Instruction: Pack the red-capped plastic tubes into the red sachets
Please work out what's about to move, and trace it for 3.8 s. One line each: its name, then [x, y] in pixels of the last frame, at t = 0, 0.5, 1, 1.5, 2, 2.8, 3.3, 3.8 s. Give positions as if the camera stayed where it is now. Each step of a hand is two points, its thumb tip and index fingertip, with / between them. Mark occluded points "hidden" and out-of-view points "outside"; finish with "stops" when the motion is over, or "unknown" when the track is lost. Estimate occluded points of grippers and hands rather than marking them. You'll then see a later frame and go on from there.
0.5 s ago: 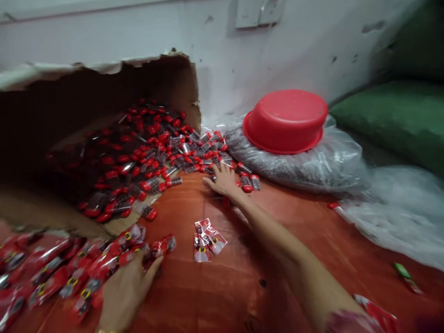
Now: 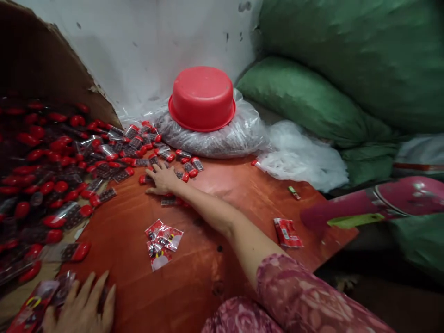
red sachet: hidden hidden hidden [167, 253] [168, 267] [162, 270] [170, 271] [170, 286]
red-capped plastic tube: hidden hidden hidden [200, 220] [200, 220] [203, 259] [200, 280] [203, 289]
red-capped plastic tube: [147, 179] [157, 194] [153, 199] stops
right hand: [145, 192]/[145, 171] [163, 192]/[162, 183] [196, 224]/[193, 218] [172, 250]/[171, 247] [182, 252]/[183, 263] [212, 251]/[209, 254] [208, 267]/[209, 272] [212, 274]/[212, 275]

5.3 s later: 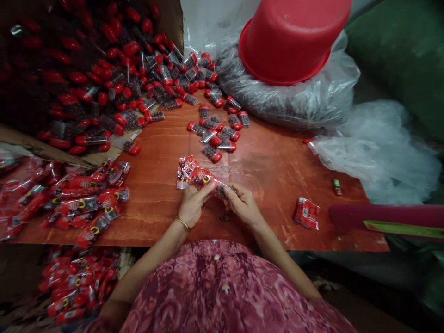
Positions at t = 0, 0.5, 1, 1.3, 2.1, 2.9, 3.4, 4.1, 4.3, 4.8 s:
red sachet: [205, 179] [201, 172] [181, 175] [137, 174] stops
red-capped plastic tube: [216, 186] [212, 182] [183, 177] [137, 174] stops
red sachet: hidden hidden hidden hidden [199, 167] [204, 159] [209, 164] [206, 171] [206, 170] [209, 176]
red-capped plastic tube: [212, 154] [212, 154] [212, 154] [209, 154] hidden hidden hidden [236, 177] [235, 173] [228, 191]
left hand: [218, 183]/[215, 183] [213, 175]/[214, 180] [192, 177]/[194, 183] [111, 181]/[138, 174] [199, 173]/[200, 171] [202, 166]/[200, 163] [204, 169]/[206, 171] [207, 167]/[205, 174] [206, 164]/[204, 172] [215, 170]/[212, 180]
right hand: [223, 188]/[219, 192] [215, 188]/[212, 184] [203, 183]/[203, 186] [213, 158]/[211, 151] [218, 177]/[213, 175] [214, 161]/[209, 169] [218, 164]/[214, 173] [228, 184]/[236, 173] [236, 177]/[237, 170] [235, 193]/[226, 197]

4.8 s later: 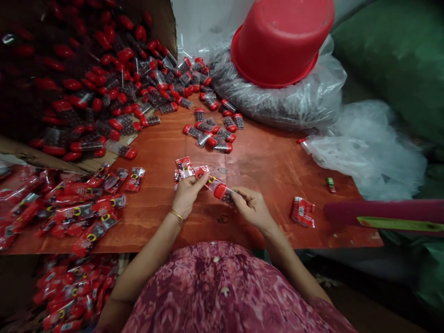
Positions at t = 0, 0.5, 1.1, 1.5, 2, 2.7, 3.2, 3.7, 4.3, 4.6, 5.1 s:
red sachet: [206, 179] [208, 181] [207, 175] [198, 174] [132, 175] [142, 197] stops
red-capped plastic tube: [225, 193] [224, 194] [216, 185] [208, 181] [135, 175] [145, 196] stops
red-capped plastic tube: hidden hidden hidden hidden hidden [223, 167] [225, 162] [224, 163] [228, 187] [224, 189] [226, 191]
left hand: [211, 173]/[209, 182] [210, 174]/[210, 183] [219, 181]/[215, 180] [212, 176]/[206, 175] [129, 167]/[144, 169] [204, 175]/[207, 174] [207, 171]/[208, 174] [199, 168]/[197, 172] [204, 171]/[203, 175] [207, 173]/[208, 175] [203, 169]/[205, 174]
right hand: [231, 194]/[223, 199] [230, 193]/[222, 199] [224, 186]/[216, 187] [218, 183]/[215, 183] [201, 154]/[205, 148] [221, 173]/[219, 166] [214, 173]/[214, 184] [231, 165]/[225, 153] [233, 185]/[232, 193] [227, 187]/[230, 194] [231, 189]/[234, 198]

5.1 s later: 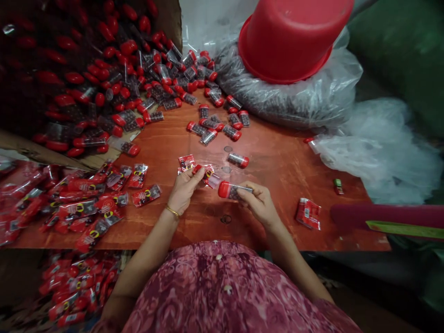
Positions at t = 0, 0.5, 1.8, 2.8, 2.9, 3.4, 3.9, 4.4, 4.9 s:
red sachet: [207, 176] [207, 175] [207, 169] [202, 172] [201, 172] [154, 178] [133, 186] stops
red-capped plastic tube: [231, 191] [231, 193] [218, 180] [209, 181] [207, 183] [158, 179] [135, 185] stops
red sachet: hidden hidden hidden hidden hidden [205, 175] [204, 170] [215, 167] [220, 160]
left hand: [208, 168]/[209, 173] [209, 171]/[210, 173] [222, 178]/[220, 177] [213, 172]/[220, 173] [212, 171]/[218, 172] [155, 171]/[168, 171] [206, 172]/[200, 163] [211, 170]/[212, 165] [211, 170]/[209, 179]
right hand: [236, 190]/[239, 198] [235, 191]/[237, 200] [221, 184]/[218, 189] [216, 185]/[210, 189] [214, 189]/[210, 192] [206, 175]/[210, 175] [209, 175]/[207, 175] [218, 169]/[214, 171] [228, 163]/[224, 175]

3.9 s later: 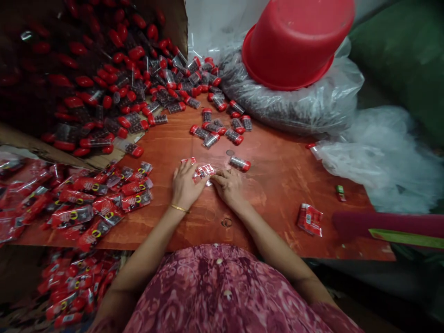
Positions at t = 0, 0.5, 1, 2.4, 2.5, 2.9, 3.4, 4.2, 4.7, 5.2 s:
red sachet: [207, 173] [218, 170] [222, 163] [210, 169] [210, 170] [211, 172] [218, 183] [207, 168] [213, 166] [202, 169]
red-capped plastic tube: [239, 164] [239, 164] [239, 164] [245, 180] [243, 179] [242, 188] [230, 193] [216, 177] [217, 176] [206, 177]
left hand: [208, 175]/[202, 166] [213, 173]/[214, 168] [214, 172]/[211, 182] [211, 168]/[208, 179] [212, 170]/[208, 178] [215, 172]/[211, 180] [219, 176]/[217, 182] [222, 174]/[218, 174] [226, 173]/[229, 176] [209, 170]/[210, 178]
right hand: [211, 178]/[208, 178] [221, 172]/[216, 174] [230, 166]/[226, 178] [239, 185]/[244, 176] [237, 185]/[246, 173] [250, 189]/[240, 185] [236, 193]/[230, 197] [225, 179]/[222, 181] [224, 179]/[224, 181] [214, 186]/[212, 181]

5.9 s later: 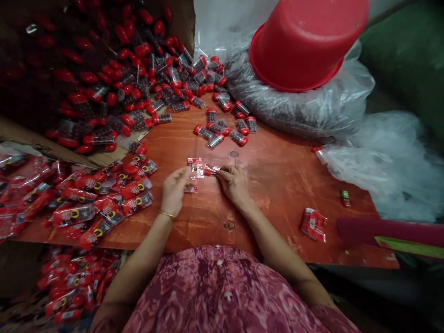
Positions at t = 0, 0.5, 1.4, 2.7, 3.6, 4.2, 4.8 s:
red sachet: [210, 170] [216, 168] [212, 174] [195, 162] [221, 173] [222, 178] [221, 172]
red-capped plastic tube: [215, 141] [215, 141] [215, 141] [213, 147] [243, 189] [241, 192] [234, 194]
left hand: [185, 165]/[189, 170] [221, 167]/[217, 169] [210, 173]/[206, 180] [197, 156]/[199, 165] [229, 169]/[224, 175] [229, 174]/[225, 180] [228, 175]/[226, 178]
right hand: [217, 173]/[214, 173] [222, 171]/[216, 164] [217, 167]/[212, 161] [210, 147]/[214, 140] [248, 189]/[242, 186] [247, 192]/[240, 190] [238, 193]/[231, 191]

